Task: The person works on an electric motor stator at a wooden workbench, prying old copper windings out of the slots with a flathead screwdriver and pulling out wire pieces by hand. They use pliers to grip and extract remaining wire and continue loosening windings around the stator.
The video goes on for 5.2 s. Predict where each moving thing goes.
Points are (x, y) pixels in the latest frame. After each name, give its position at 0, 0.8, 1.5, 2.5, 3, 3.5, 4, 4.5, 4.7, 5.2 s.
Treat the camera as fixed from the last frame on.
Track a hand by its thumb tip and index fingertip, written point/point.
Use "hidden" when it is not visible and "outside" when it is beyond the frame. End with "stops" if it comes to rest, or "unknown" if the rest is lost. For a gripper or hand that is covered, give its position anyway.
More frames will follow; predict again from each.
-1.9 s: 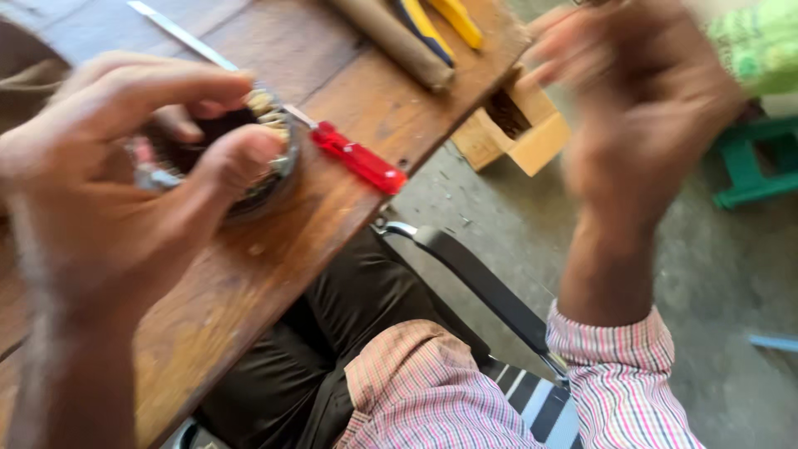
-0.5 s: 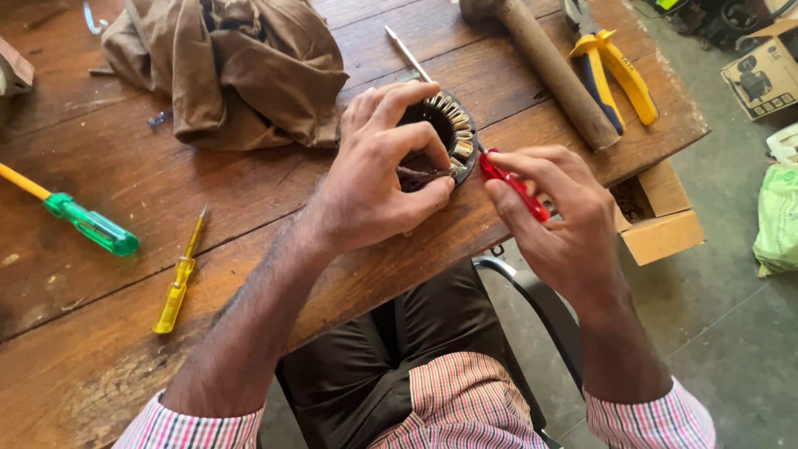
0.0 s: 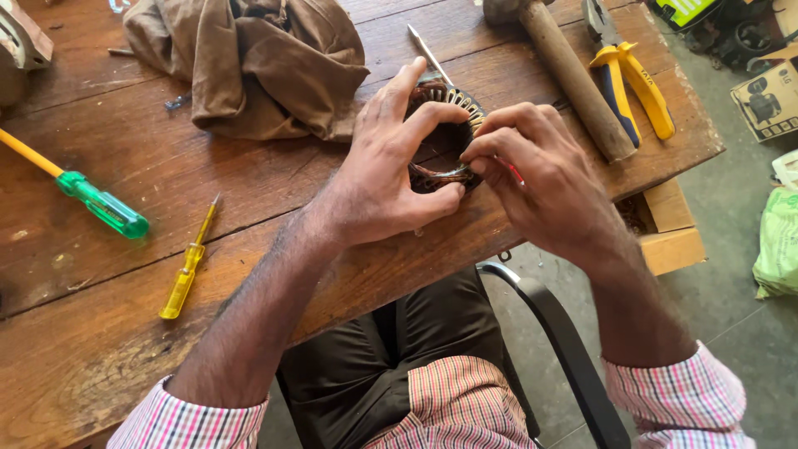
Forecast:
round motor stator: (433, 140) (436, 142) (438, 146) (435, 145) (438, 143) (432, 143) (440, 137) (416, 140) stops
red-handled flathead screwdriver: (489, 147) (489, 147) (489, 147) (489, 147) (489, 147) (489, 147) (489, 147) (537, 160) (602, 224) (588, 272)
left hand: (456, 193)/(463, 114) (457, 191)/(452, 121) (456, 187)/(437, 87) (420, 73)/(423, 66) (428, 60)/(425, 64) (400, 23)/(376, 27) (480, 180)/(459, 66) (452, 191)/(446, 68) (435, 196)/(447, 59) (455, 194)/(439, 65)
right hand: (479, 165)/(475, 154) (472, 177)/(460, 162) (467, 132)/(468, 122) (458, 103)/(444, 81) (458, 104)/(444, 80) (457, 103)/(442, 81) (544, 102)/(548, 75) (564, 180)/(558, 165) (608, 252)/(597, 224) (596, 299)/(605, 259)

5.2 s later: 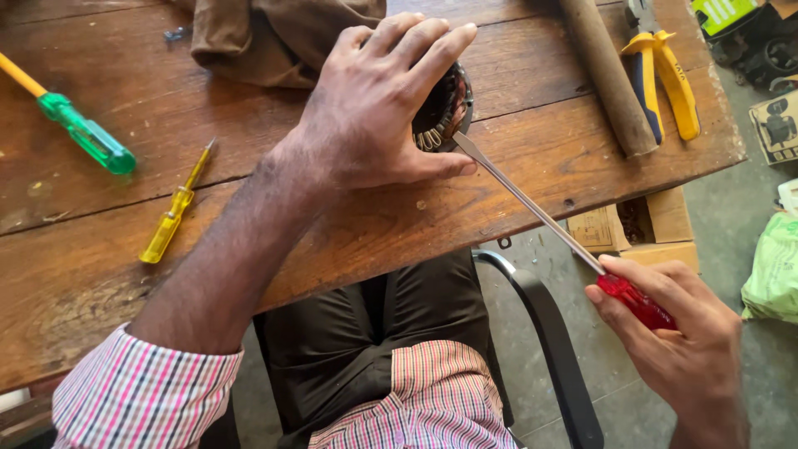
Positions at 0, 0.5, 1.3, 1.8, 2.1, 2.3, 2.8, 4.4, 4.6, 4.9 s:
round motor stator: (430, 106) (433, 110) (433, 103) (434, 109) (449, 122) (439, 112) (434, 114) hidden (476, 154) (471, 149)
red-handled flathead screwdriver: (592, 264) (612, 250) (529, 268) (466, 277) (473, 283) (510, 280) (602, 281) (460, 264) (452, 261) (452, 266)
left hand: (465, 170)/(466, 23) (461, 158)/(476, 22) (457, 127)/outside (449, 115)/(466, 8) (460, 117)/(488, 14) (453, 111)/(490, 7) (458, 101)/(484, 13) unknown
right hand: (595, 294)/(610, 254) (646, 283)/(642, 246) (532, 308)/(541, 274) (450, 311)/(456, 290) (454, 315)/(456, 297) (502, 315)/(499, 289) (599, 323)/(605, 268) (442, 285)/(457, 275) (430, 278)/(442, 271) (426, 294)/(432, 283)

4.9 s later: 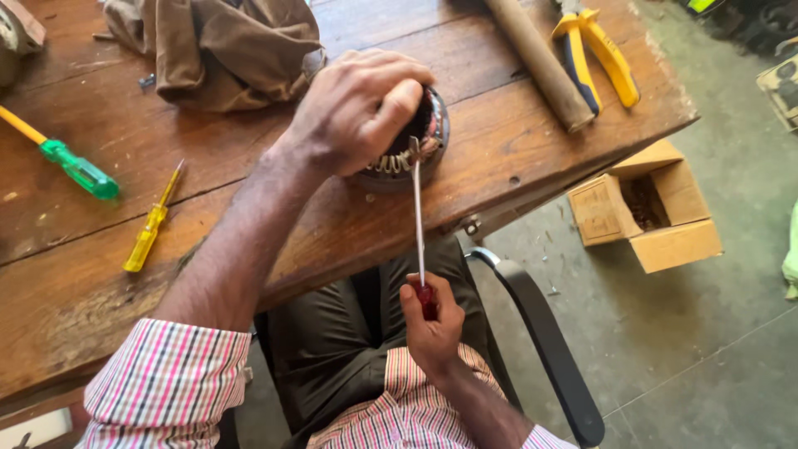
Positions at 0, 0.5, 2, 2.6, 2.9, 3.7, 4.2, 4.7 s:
round motor stator: (399, 137) (350, 98) (325, 70) (331, 62) (340, 71) (304, 62) (305, 64) (354, 85)
red-handled flathead screwdriver: (420, 256) (433, 235) (435, 203) (427, 193) (435, 211) (432, 188) (437, 187) (538, 267)
left hand: (409, 85)/(424, 81) (337, 38)/(347, 11) (424, 111)/(411, 83) (407, 92)/(399, 52) (395, 94)/(403, 89) (418, 106)/(416, 101) (419, 103)/(415, 93) (420, 117)/(389, 119)
right hand: (404, 289)/(410, 278) (426, 294)/(429, 232) (453, 220)/(431, 204) (444, 193)/(405, 176) (453, 216)/(423, 206) (448, 199)/(418, 186) (459, 191)/(422, 182) (540, 291)/(523, 274)

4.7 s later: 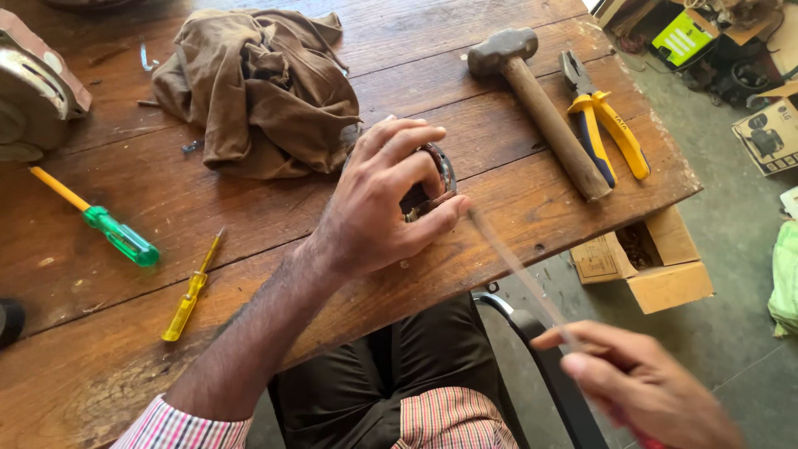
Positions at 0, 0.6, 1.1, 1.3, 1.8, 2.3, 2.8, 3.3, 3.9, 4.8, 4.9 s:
round motor stator: (414, 185) (405, 181) (371, 136) (334, 119) (337, 134) (326, 132) (343, 146) (343, 131) stops
red-handled flathead screwdriver: (561, 331) (483, 180) (460, 131) stops
U-shaped copper wire bundle: hidden hidden hidden hidden (282, 70) (416, 151) outside (641, 274) (633, 276) (615, 264) (616, 261)
left hand: (462, 201)/(430, 198) (463, 198)/(435, 195) (419, 154)/(394, 158) (392, 130)/(370, 143) (337, 57)/(313, 68) (396, 148)/(398, 115) (366, 167)/(361, 151) (625, 310)/(636, 267) (618, 309)/(635, 293) (620, 288)/(616, 272) (626, 291)/(621, 273)
right hand: (567, 358)/(547, 338) (474, 231)/(500, 157) (380, 184)/(403, 78) (356, 166)/(374, 67) (339, 187)/(377, 75) (451, 161)/(452, 140) outside (634, 293)/(617, 292) (642, 289)/(627, 270) (597, 272)/(612, 252) (596, 274)/(614, 251)

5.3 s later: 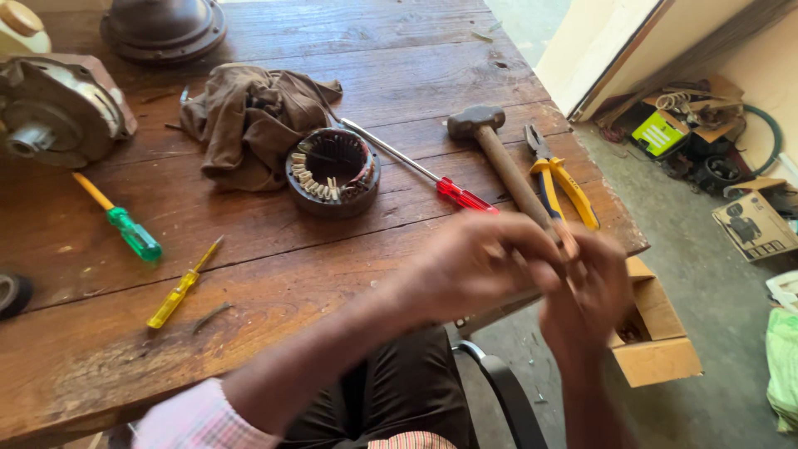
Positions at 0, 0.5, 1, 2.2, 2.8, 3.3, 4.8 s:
U-shaped copper wire bundle: (561, 247) (331, 112) (328, 160) (336, 154) (340, 154) (338, 152) (348, 145)
left hand: (544, 277)/(551, 263) (349, 153)/(344, 134) (345, 190)/(337, 168) (342, 175)/(326, 158) (342, 171)/(333, 154) (340, 171)/(321, 158) (334, 163)/(314, 129)
right hand: (540, 262)/(568, 237) (342, 113)/(338, 90) (329, 165)/(321, 134) (339, 144)/(334, 123) (344, 142)/(338, 121) (343, 141)/(340, 121) (353, 133)/(348, 113)

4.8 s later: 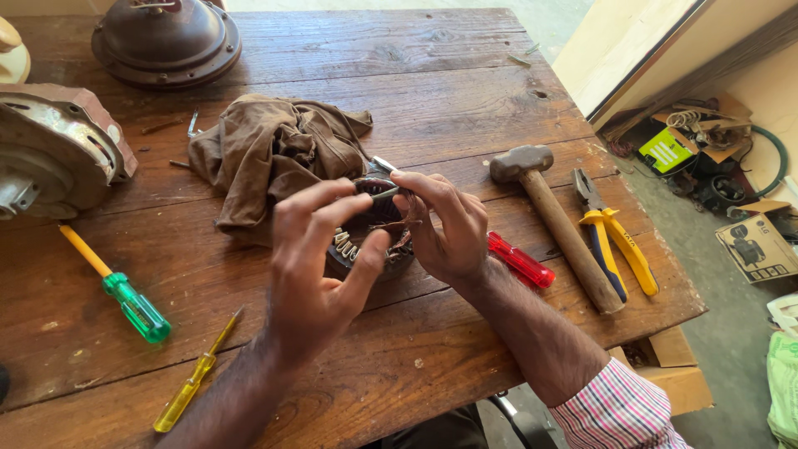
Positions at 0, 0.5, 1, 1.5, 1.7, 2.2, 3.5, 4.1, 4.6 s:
U-shaped copper wire bundle: (399, 210) (405, 225) (387, 212) (386, 208) (380, 206) (388, 218) (366, 192) (366, 188) (376, 180)
left hand: (386, 235)/(363, 195) (380, 242)/(382, 222) (380, 233)/(373, 214) (380, 235)/(375, 218) (375, 231)/(372, 216) (385, 241)/(378, 222) (356, 217)/(363, 206) (361, 218)/(365, 213) (366, 221)/(371, 217)
right hand: (403, 194)/(402, 174) (387, 209)/(398, 177) (397, 204)/(399, 188) (397, 208)/(405, 194) (392, 212)/(401, 198) (395, 209)/(403, 194) (408, 202)/(381, 208) (400, 213)/(382, 199) (411, 201)/(391, 185)

